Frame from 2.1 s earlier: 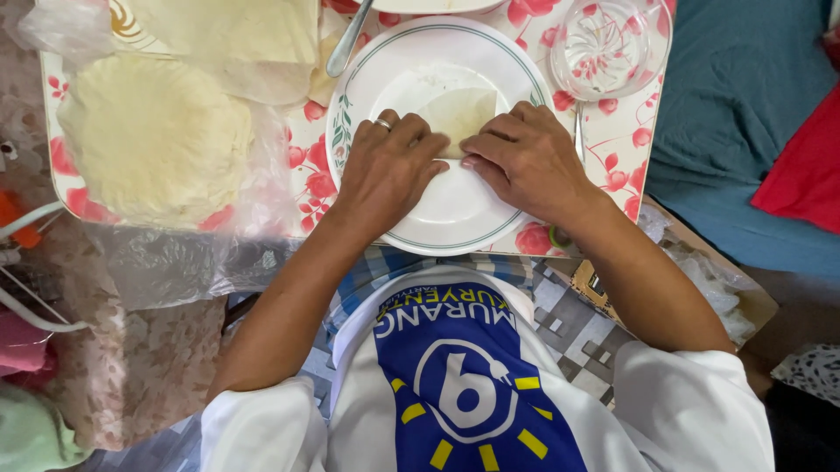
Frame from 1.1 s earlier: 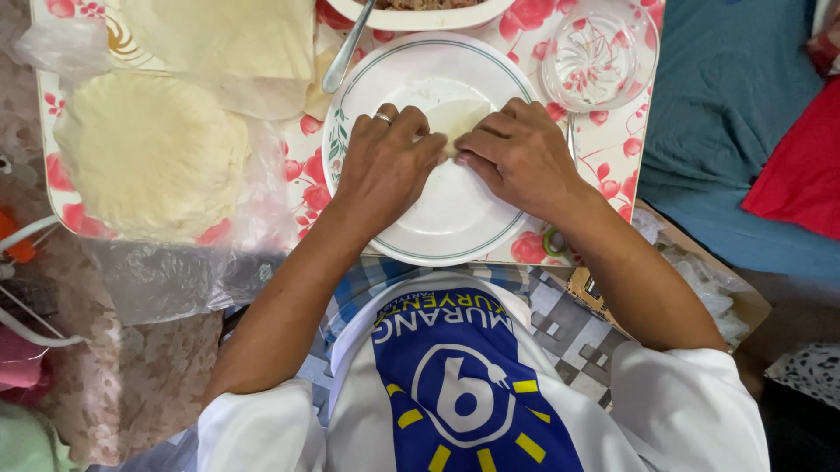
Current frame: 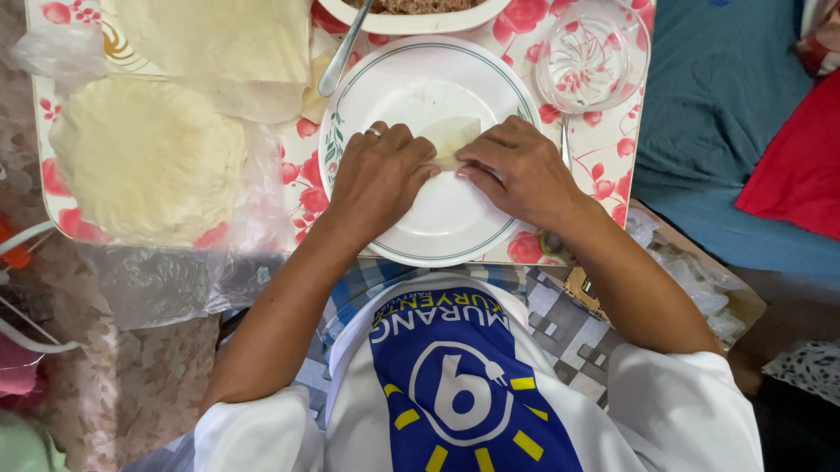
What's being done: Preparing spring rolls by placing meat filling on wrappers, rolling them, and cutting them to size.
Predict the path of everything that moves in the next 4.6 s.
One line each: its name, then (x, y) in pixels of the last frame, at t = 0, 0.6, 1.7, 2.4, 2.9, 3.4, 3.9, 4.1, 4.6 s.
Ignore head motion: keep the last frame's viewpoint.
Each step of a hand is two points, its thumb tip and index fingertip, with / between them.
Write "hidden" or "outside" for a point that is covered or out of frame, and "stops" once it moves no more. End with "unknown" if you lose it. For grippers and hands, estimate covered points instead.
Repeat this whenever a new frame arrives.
spring roll: (448, 149) (442, 156) (441, 168) (437, 172) stops
left hand: (429, 163)/(429, 155) (425, 172)/(425, 168) (400, 159)/(426, 167) (407, 161)/(426, 168) (411, 163)/(426, 167) (422, 178)/(427, 179) (425, 182)/(431, 172) (426, 181)/(430, 178) (429, 175)/(429, 170)
right hand: (464, 166)/(459, 157) (467, 164)/(456, 155) (557, 120)/(561, 79) (443, 206)/(419, 127) (467, 221)/(449, 140) (460, 205)/(462, 163) (455, 184)/(450, 177) (454, 183)/(452, 175) (451, 180)/(450, 168)

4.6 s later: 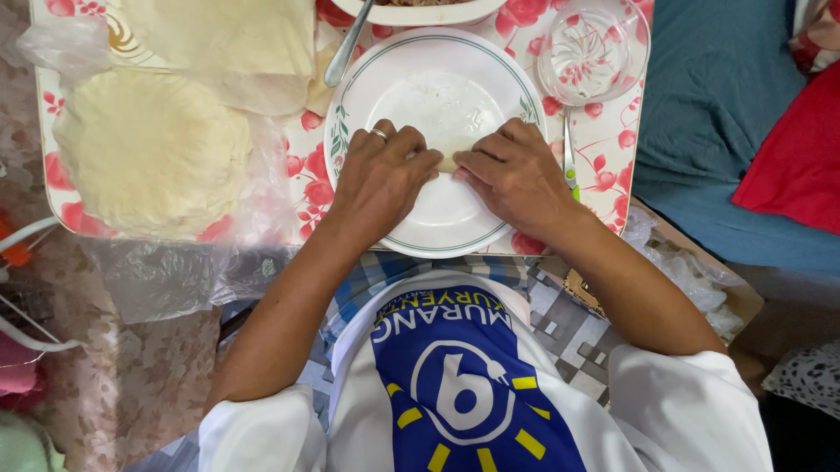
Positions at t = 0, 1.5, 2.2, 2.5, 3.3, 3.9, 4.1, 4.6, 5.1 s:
spring roll: (448, 164) (443, 147) (439, 163) (434, 174) (419, 171) (405, 197) (412, 202) (408, 200) (442, 194)
left hand: (434, 165)/(434, 160) (429, 148)/(432, 144) (423, 171)/(425, 155) (429, 190)/(425, 160) (427, 183)/(421, 162) (418, 201)/(412, 186) (416, 202)/(405, 195) (419, 209)/(405, 203) (434, 189)/(429, 189)
right hand: (456, 169)/(455, 157) (449, 151)/(448, 136) (449, 189)/(445, 149) (448, 186)/(442, 161) (438, 188)/(432, 169) (419, 198)/(423, 154) (429, 216)/(432, 180) (438, 236)/(434, 212) (437, 221)/(450, 173)

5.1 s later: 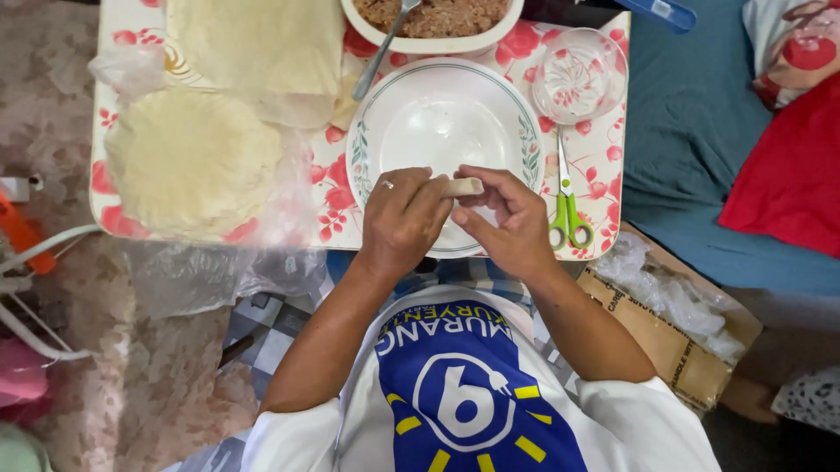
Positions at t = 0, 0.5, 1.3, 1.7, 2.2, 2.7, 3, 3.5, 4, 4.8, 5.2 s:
spring roll: (457, 187) (460, 188) (456, 180) (474, 179) (467, 184) (471, 182) (472, 182) (471, 182) (478, 185) stops
green-handled scissors: (566, 199) (566, 199) (568, 202) (579, 179) (579, 179) (578, 199) (580, 205) (580, 208) (588, 239) (525, 241) (519, 240)
left hand: (450, 183)/(446, 182) (464, 201)/(458, 161) (466, 188)/(468, 168) (482, 188)/(484, 170) (479, 197)/(479, 180) (483, 194)/(484, 176) (485, 192)/(485, 176) (483, 193)/(484, 177) (490, 196)/(494, 178) (498, 193)/(502, 175) (497, 200)/(499, 183)
right hand: (452, 212)/(463, 170) (469, 187)/(471, 166) (565, 229)/(580, 214) (579, 217)/(583, 210) (499, 188)/(504, 178) (580, 233)/(594, 227) (577, 248)/(600, 236) (579, 246)/(604, 237) (586, 283)/(594, 253) (526, 294)/(511, 254) (515, 294)/(505, 253)

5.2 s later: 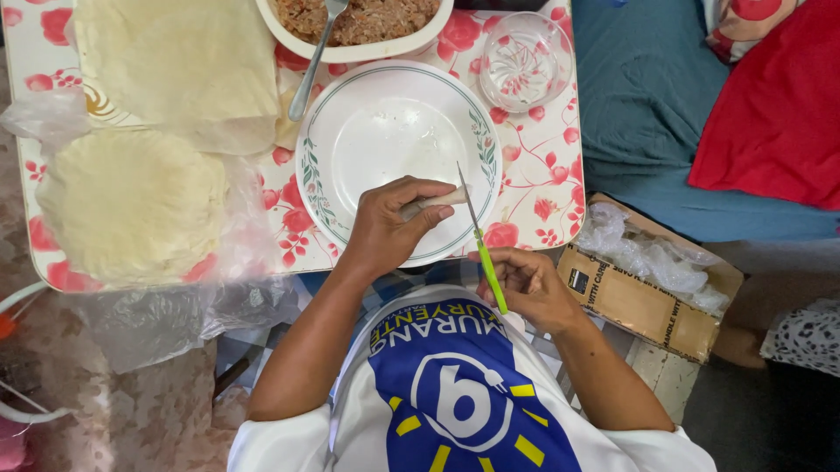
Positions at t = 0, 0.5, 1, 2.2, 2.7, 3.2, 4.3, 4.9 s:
spring roll: (432, 201) (436, 206) (441, 211) (439, 213) (404, 187) hidden (350, 226) (357, 224)
green-handled scissors: (480, 244) (489, 257) (484, 256) (482, 259) (509, 141) (529, 166) (516, 165) (516, 165)
left hand: (451, 208)/(451, 190) (445, 211)/(451, 200) (448, 213)/(458, 208) (446, 215)/(456, 212) (427, 205)/(423, 169) outside (366, 230)/(367, 211) (374, 228)/(375, 210)
right hand: (484, 299)/(470, 257) (486, 307)/(473, 263) (489, 307)/(470, 264) (478, 306)/(469, 267) (506, 198)/(508, 156) (550, 208)/(554, 171) outside (495, 20)/outside

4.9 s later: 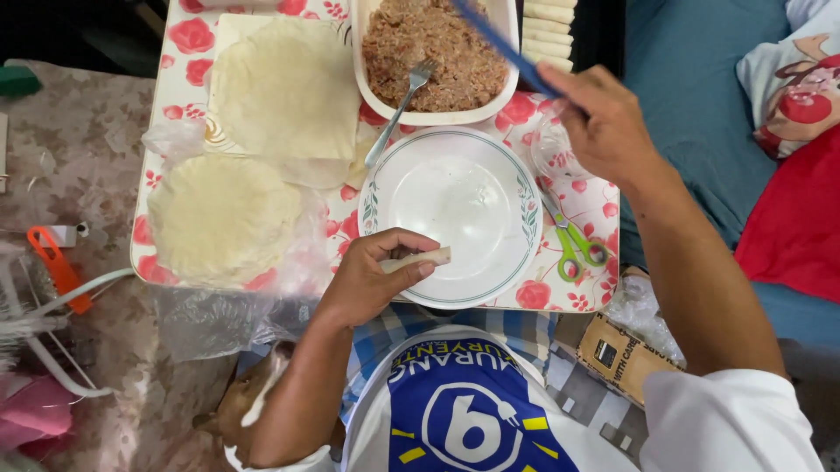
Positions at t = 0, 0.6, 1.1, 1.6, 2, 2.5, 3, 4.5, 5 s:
spring roll: (416, 261) (420, 266) (423, 266) (426, 266) (428, 268) (434, 245) (447, 239) stops
green-handled scissors: (564, 229) (564, 229) (564, 229) (564, 229) (564, 229) (564, 229) (564, 229) (569, 232) (580, 249)
blue fly swatter: (496, 39) (500, 42) (573, 21) (569, 18) (507, 33) (582, 64) (628, 83) stops
left hand: (432, 267)/(434, 251) (434, 272)/(439, 256) (440, 274)/(442, 257) (441, 274)/(444, 258) (444, 276)/(446, 260) (448, 251)/(449, 238) (457, 242)/(460, 229) (459, 256)/(459, 235) (457, 247)/(464, 233)
right hand: (561, 104)/(542, 70) (587, 96)/(574, 67) (585, 67)/(589, 26) (590, 53)/(587, 12) (583, 65)/(566, 41) (579, 95)/(563, 58) (534, 274)/(535, 246) (581, 268)/(591, 252) (598, 285)/(611, 266)

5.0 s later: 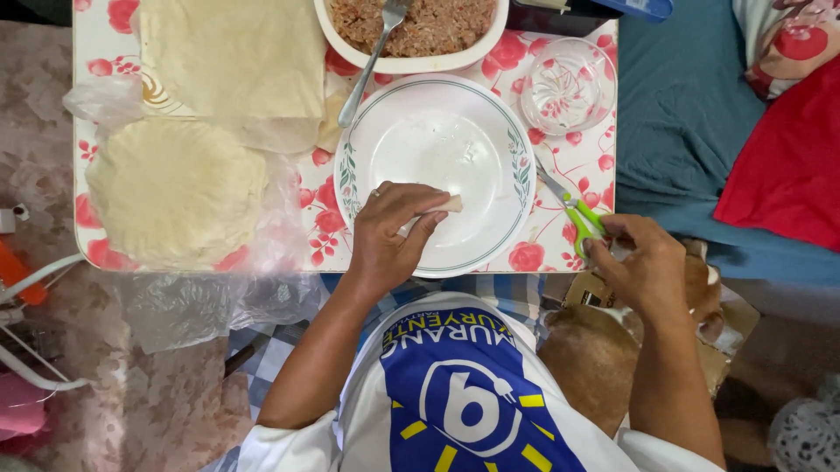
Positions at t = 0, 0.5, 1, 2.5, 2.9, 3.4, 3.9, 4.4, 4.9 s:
spring roll: (436, 207) (435, 146) (433, 77) (444, 171) (466, 190) (468, 198) (468, 202) (456, 204) (455, 209)
green-handled scissors: (572, 206) (567, 207) (576, 210) (608, 255) (579, 267) (499, 257) (496, 258) (520, 256) (581, 227)
left hand: (444, 212)/(451, 196) (535, 22)/(514, 28) (451, 85)/(450, 50) (456, 179)/(452, 158) (477, 198)/(479, 178) (474, 202)/(480, 191) (475, 206)/(481, 195) (470, 213)/(472, 194) (467, 212)/(469, 193)
right hand: (590, 242)/(605, 222) (586, 245)/(594, 213) (604, 245)/(608, 211) (613, 288)/(624, 261) (546, 301)/(551, 264) (497, 307)/(480, 273) (488, 307)/(478, 273) (503, 297)/(508, 253) (585, 266)/(609, 254)

